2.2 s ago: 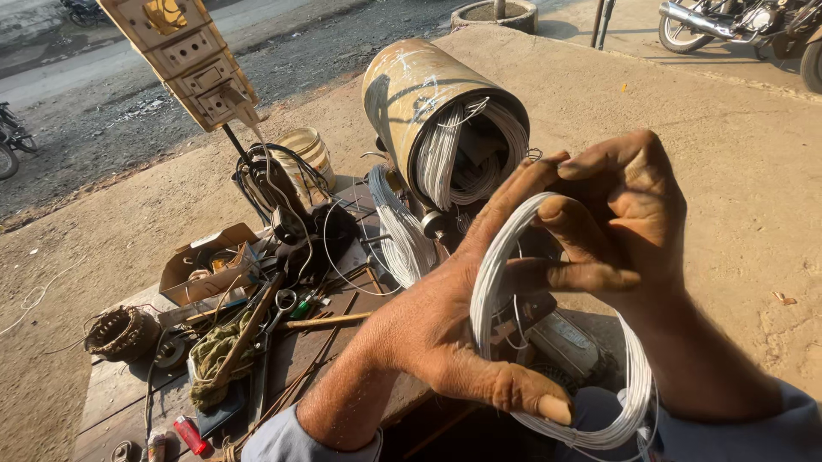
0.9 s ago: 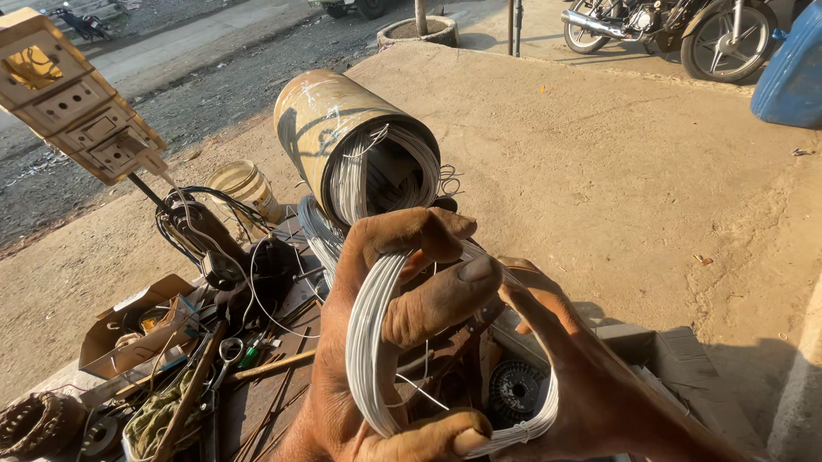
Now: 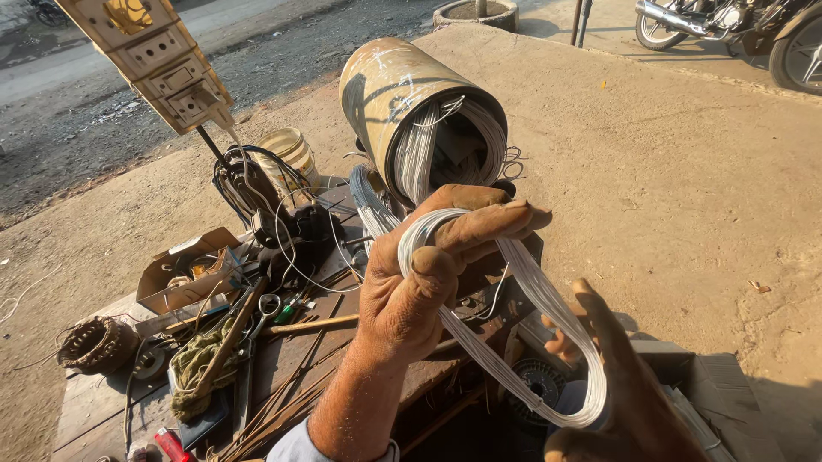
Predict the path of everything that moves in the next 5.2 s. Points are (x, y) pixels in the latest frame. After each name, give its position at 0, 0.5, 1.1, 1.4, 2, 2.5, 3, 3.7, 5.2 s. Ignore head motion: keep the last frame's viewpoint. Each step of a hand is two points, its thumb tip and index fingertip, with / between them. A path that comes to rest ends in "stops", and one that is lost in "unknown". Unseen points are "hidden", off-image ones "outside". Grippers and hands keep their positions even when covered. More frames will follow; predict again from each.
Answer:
white wire coil: (503, 318) (495, 318) (494, 304) (514, 318) (532, 307) (460, 320) (448, 358) (531, 308) (475, 314)
left hand: (425, 268)/(493, 211) (382, 226)/(471, 196) (398, 219)/(491, 189) (380, 183)/(475, 167) (457, 228)/(477, 243) (413, 237)/(414, 222) (419, 246)/(435, 200) (435, 292)/(410, 203) (408, 245)/(415, 217)
right hand: (541, 421)/(582, 291) (557, 322)/(552, 263) (497, 344)/(487, 306) (536, 248)/(531, 242) (527, 242)/(517, 228) (491, 345)/(480, 307) (490, 380)/(475, 351) (533, 261)/(537, 241) (491, 261)/(496, 255)

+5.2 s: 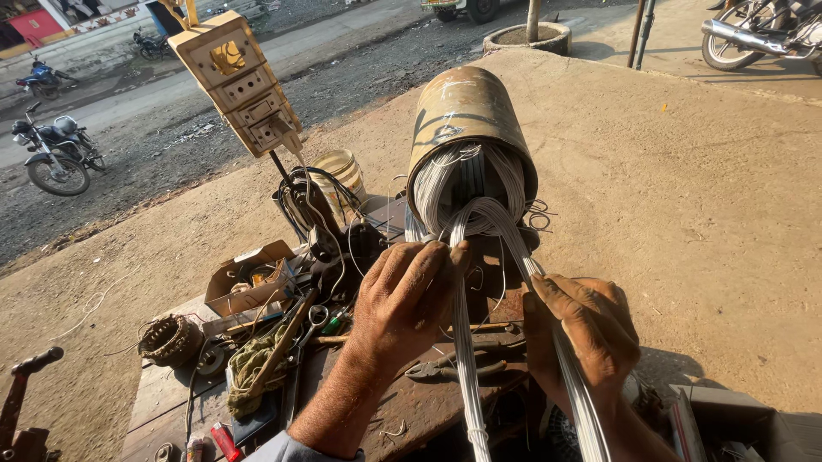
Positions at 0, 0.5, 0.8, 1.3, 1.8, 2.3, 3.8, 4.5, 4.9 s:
white wire coil: (520, 346) (494, 338) (492, 340) (499, 324) (527, 313) (503, 304) (459, 312) (485, 299) (514, 304)
left hand: (456, 273)/(465, 247) (436, 243)/(441, 215) (428, 231)/(436, 207) (432, 247)/(441, 215) (443, 247)/(446, 217) (436, 246)/(430, 237) (428, 256)/(429, 212) (425, 238)/(418, 228) (442, 239)/(453, 208)
right hand: (538, 293)/(544, 288) (511, 255)/(515, 231) (518, 262)/(514, 237) (497, 267)/(529, 252) (548, 235)/(545, 230) (533, 230)/(551, 235) (518, 238)/(532, 241) (514, 242)/(531, 248) (537, 253)/(545, 244)

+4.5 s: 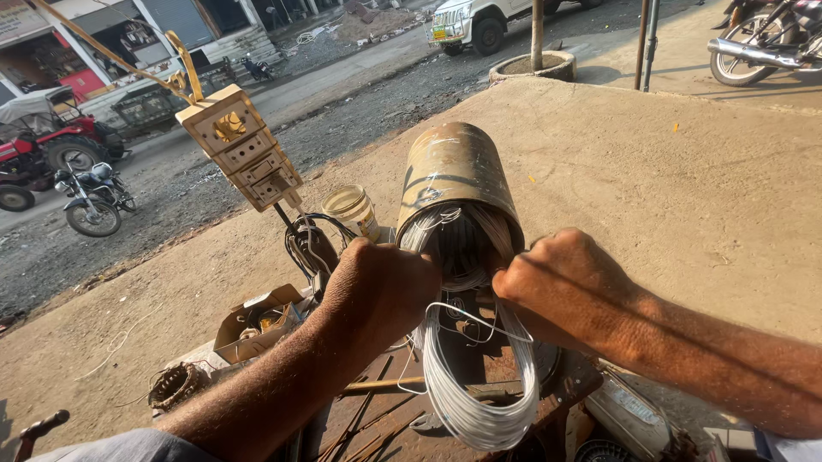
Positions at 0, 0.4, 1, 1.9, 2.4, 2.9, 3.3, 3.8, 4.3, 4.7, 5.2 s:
white wire coil: (478, 357) (509, 361) (517, 353) (451, 355) (460, 354) (461, 358) (485, 341) (515, 352) (512, 331) (479, 323) (469, 330)
left hand: (416, 293)/(408, 284) (433, 294)/(443, 262) (439, 304)/(426, 303) (409, 292)/(428, 255) (410, 286)/(416, 266) (432, 286)/(415, 264) (430, 270)/(423, 272) (442, 281)/(440, 266) (447, 272)/(436, 273) (416, 287)/(432, 264) (424, 272)/(423, 254)
right hand: (505, 296)/(523, 303) (531, 306)/(538, 296) (516, 304)/(513, 298) (504, 302)/(510, 294) (501, 296)/(520, 302) (504, 296)/(524, 304) (491, 310)/(527, 296) (532, 284)/(539, 274) (526, 278)/(524, 273) (499, 316)/(509, 280) (502, 274)/(520, 284)

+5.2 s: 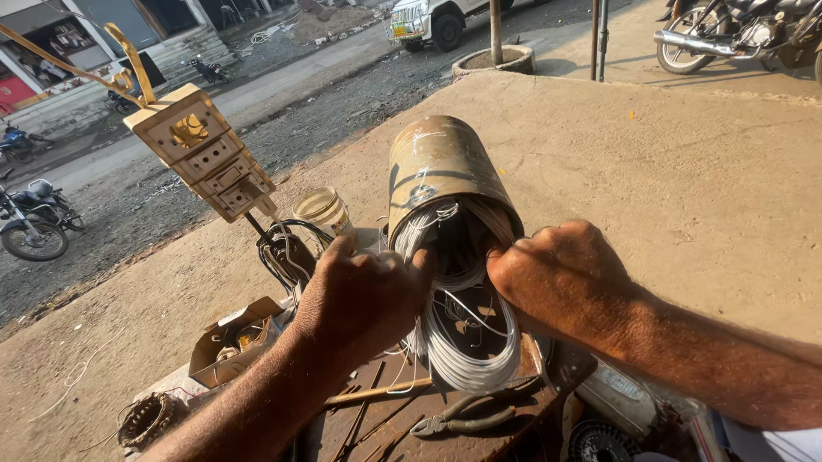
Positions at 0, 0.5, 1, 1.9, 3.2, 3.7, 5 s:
white wire coil: (471, 331) (463, 324) (464, 342) (453, 324) (508, 317) (506, 295) (458, 300)
left hand: (420, 274)/(416, 256) (414, 310)/(437, 294) (401, 310)/(421, 268) (398, 296)/(401, 274) (441, 347)/(428, 291) (439, 303)/(424, 300) (402, 298)/(417, 265)
right hand: (500, 270)/(519, 279) (506, 284)/(521, 289) (515, 285)/(514, 285) (506, 303)/(503, 293) (575, 278)/(583, 284) (560, 259)/(566, 269) (509, 299)/(490, 276)

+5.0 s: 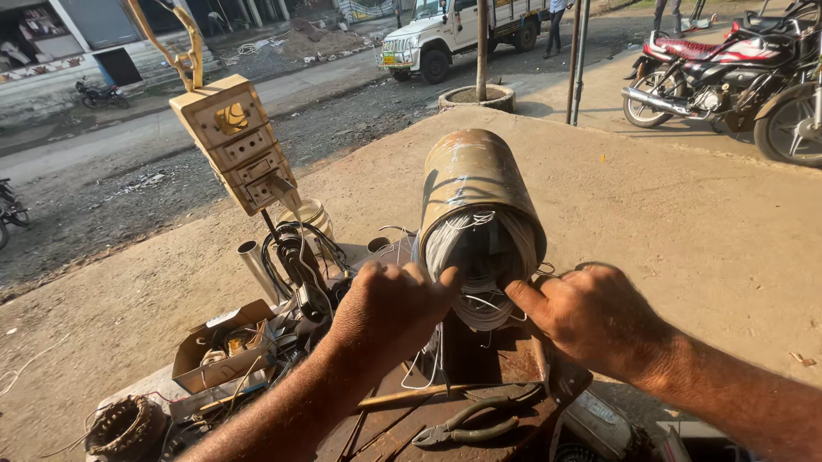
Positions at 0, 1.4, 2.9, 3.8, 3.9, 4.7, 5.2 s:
white wire coil: (484, 302) (508, 288) (524, 277) (517, 267) (515, 269) (524, 279) (512, 273)
cylindrical motor stator housing: (480, 212) (480, 212) (480, 212) (480, 212) (480, 212) (480, 212) (493, 196)
rusty metal swivel stand: (491, 346) (491, 346) (491, 346) (491, 346) (491, 346) (491, 346) (534, 335)
left hand: (433, 297)/(449, 267) (485, 246)/(443, 198) (502, 295)/(523, 281) (518, 370)/(490, 362) (498, 338)/(475, 308) (517, 286)/(507, 266) (502, 277)/(508, 258)
right hand: (530, 303)/(513, 282) (530, 309)/(530, 281) (533, 289)/(525, 250) (553, 294)/(534, 268) (555, 295)/(538, 269) (537, 294)/(526, 267) (530, 294)/(519, 268)

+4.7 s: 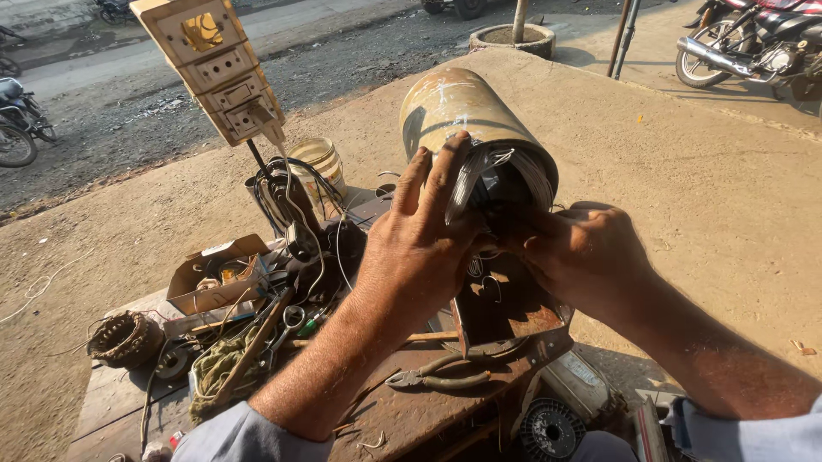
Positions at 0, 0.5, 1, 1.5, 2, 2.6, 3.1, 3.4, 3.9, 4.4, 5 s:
rusty metal swivel stand: (507, 295) (497, 296) (517, 285) (468, 237) (487, 302) stops
left hand: (485, 244)/(478, 222) (471, 233)/(480, 214) (410, 234)/(386, 162) (443, 317)/(414, 284) (485, 308)/(469, 270) (473, 258)/(466, 228) (478, 281)/(451, 253) (463, 284)/(454, 245) (451, 271)/(437, 245) (500, 282)/(469, 246) (483, 264)/(467, 237)
right hand: (506, 254)/(499, 225) (504, 254)/(496, 225) (583, 240)/(619, 207) (672, 212)/(707, 182) (515, 266)/(489, 210) (521, 225)/(502, 214) (508, 240)/(516, 238) (506, 246)/(511, 239) (512, 235)/(527, 233) (554, 236)/(525, 228) (554, 214)/(562, 212)

